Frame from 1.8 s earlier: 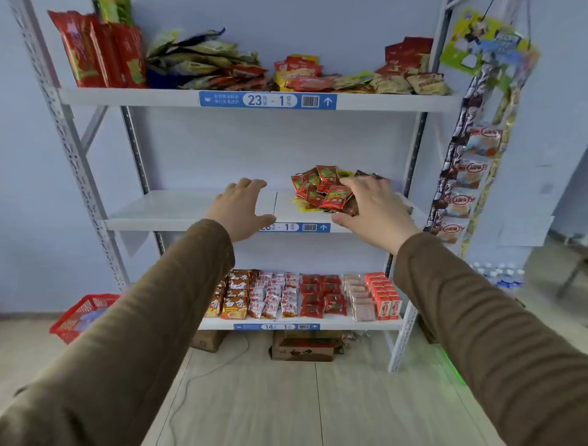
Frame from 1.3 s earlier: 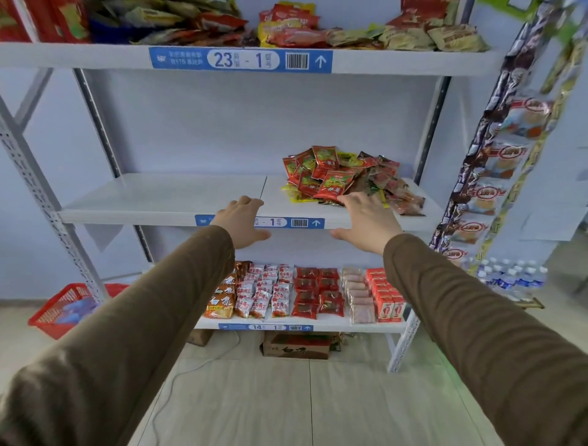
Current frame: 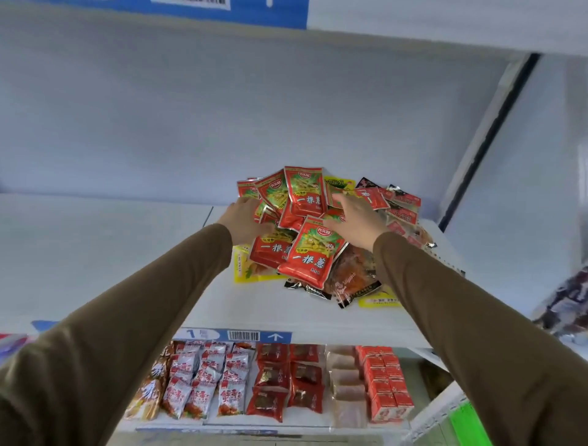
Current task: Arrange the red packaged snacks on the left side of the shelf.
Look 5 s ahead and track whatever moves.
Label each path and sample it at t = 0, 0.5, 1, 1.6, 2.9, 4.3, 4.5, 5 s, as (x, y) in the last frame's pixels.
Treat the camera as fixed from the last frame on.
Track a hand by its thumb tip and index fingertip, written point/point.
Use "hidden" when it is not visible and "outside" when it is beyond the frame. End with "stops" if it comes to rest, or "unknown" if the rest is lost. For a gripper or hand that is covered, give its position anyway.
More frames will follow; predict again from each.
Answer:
stack of red snack packets: (305, 191) (305, 191) (297, 191) (302, 168) (277, 172) (259, 208) stops
left hand: (273, 226)/(259, 204) (284, 191)/(259, 193) (300, 199)/(280, 180) (297, 174)/(282, 156) (282, 185)/(279, 189) (262, 209)/(258, 206) stops
right hand: (323, 220)/(335, 193) (309, 194)/(327, 180) (300, 206)/(311, 189) (300, 175)/(313, 156) (342, 172)/(341, 161) (318, 240)/(333, 193) (320, 237)/(321, 192) (335, 204)/(329, 190)

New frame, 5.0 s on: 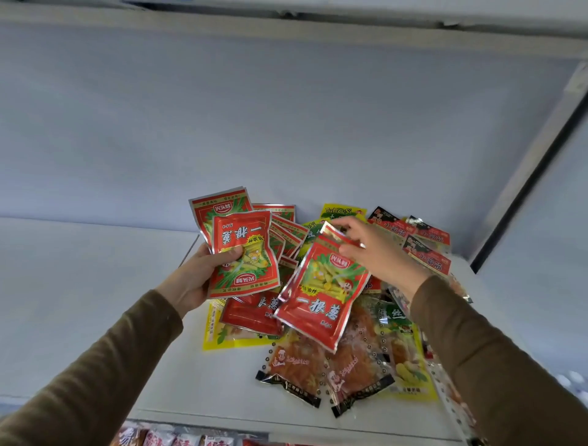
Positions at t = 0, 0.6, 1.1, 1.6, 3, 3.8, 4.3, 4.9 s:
stack of red snack packets: (241, 250) (290, 238) (226, 246) (78, 250) outside outside outside outside
left hand: (243, 251)/(237, 243) (277, 228)/(283, 235) (221, 247)/(211, 234) (2, 247)/(10, 238) outside outside outside (103, 273)/(119, 247)
right hand: (336, 248)/(329, 229) (305, 191)/(295, 196) (221, 197)/(225, 178) (3, 218)/(35, 241) outside outside outside (130, 280)/(152, 260)

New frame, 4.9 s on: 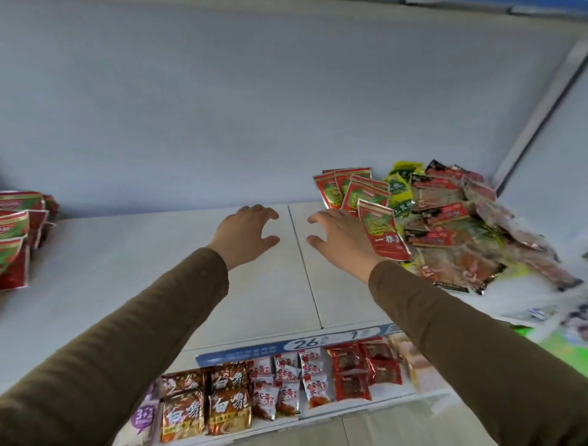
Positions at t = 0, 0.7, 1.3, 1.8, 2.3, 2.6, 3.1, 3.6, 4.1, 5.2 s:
stack of red snack packets: (366, 207) (366, 207) (365, 218) (360, 211) (361, 196) (330, 202) (319, 209) (315, 209) (306, 201) (289, 223)
left hand: (278, 235)/(275, 213) (381, 218)/(362, 194) (376, 216)/(355, 182) (363, 195)/(352, 190) (379, 184)/(363, 186) (352, 194)/(335, 195) (336, 201)/(329, 208) (338, 201)/(327, 208) (324, 195)/(311, 196) (307, 215)/(281, 213)
right hand: (308, 235)/(311, 218) (407, 225)/(411, 204) (376, 219)/(389, 178) (375, 192)/(395, 151) (377, 172)/(372, 175) (381, 154)/(373, 163) (357, 194)/(373, 181) (345, 190)/(347, 188) (368, 157)/(356, 161) (307, 204)/(298, 212)

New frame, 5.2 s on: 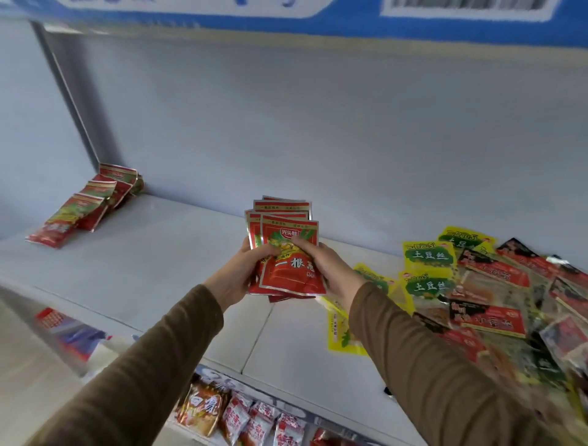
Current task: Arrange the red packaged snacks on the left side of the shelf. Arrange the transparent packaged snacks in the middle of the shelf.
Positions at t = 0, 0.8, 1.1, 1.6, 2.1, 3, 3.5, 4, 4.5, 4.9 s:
stack of red snack packets: (287, 253) (165, 222) (157, 217) (149, 217) (139, 226) (136, 215) (136, 215) hidden hidden hidden
left hand: (284, 250)/(271, 240) (136, 210)/(134, 214) (130, 205)/(128, 204) (122, 204)/(124, 192) (118, 199)/(117, 187) (178, 226)/(191, 206) (273, 295)/(289, 268) (360, 321)/(377, 291) (464, 348)/(470, 303) (470, 360)/(483, 302)
right hand: (288, 238)/(292, 245) (148, 203)/(169, 209) (140, 201)/(154, 204) (128, 190)/(144, 196) (121, 199)/(147, 196) (189, 232)/(208, 217) (290, 308)/(311, 286) (389, 339)/(412, 318) (537, 372)/(550, 346) outside

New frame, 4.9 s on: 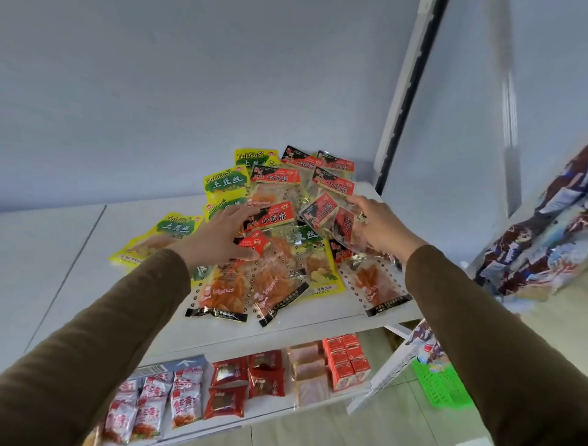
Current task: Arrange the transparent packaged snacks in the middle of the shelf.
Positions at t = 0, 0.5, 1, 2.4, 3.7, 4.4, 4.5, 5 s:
stack of transparent snack packets with red-black tops: (280, 257) (289, 249) (297, 235) (275, 191) (295, 146) (261, 181) (259, 182) (254, 188)
left hand: (259, 254)/(261, 205) (271, 254)/(267, 196) (276, 245)/(267, 223) (247, 160)/(249, 160) (198, 200)/(184, 184) (220, 144)/(241, 155) (226, 151)/(253, 174) (267, 198)/(262, 186)
right hand: (358, 224)/(348, 198) (333, 236)/(334, 195) (318, 223)/(328, 197) (274, 163)/(273, 160) (310, 136)/(303, 134) (266, 157)/(260, 167) (263, 158)/(263, 165) (272, 159)/(268, 161)

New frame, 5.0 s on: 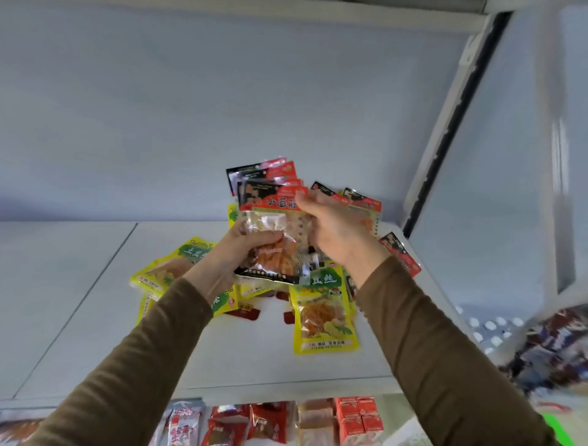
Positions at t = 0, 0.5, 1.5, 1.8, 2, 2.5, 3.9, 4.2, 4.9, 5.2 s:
stack of transparent snack packets with red-black tops: (273, 228) (271, 261) (308, 281) (292, 283) (257, 276) (24, 298) outside outside outside outside
left hand: (285, 238)/(282, 225) (282, 269)/(271, 251) (284, 261)/(290, 269) (304, 293)/(286, 273) (269, 296)/(250, 268) (29, 314)/(33, 292) outside outside outside outside
right hand: (295, 199)/(292, 200) (358, 304)/(391, 267) (318, 258)/(333, 243) (301, 257)/(317, 241) (271, 252)/(294, 231) outside/(61, 279) outside outside outside outside

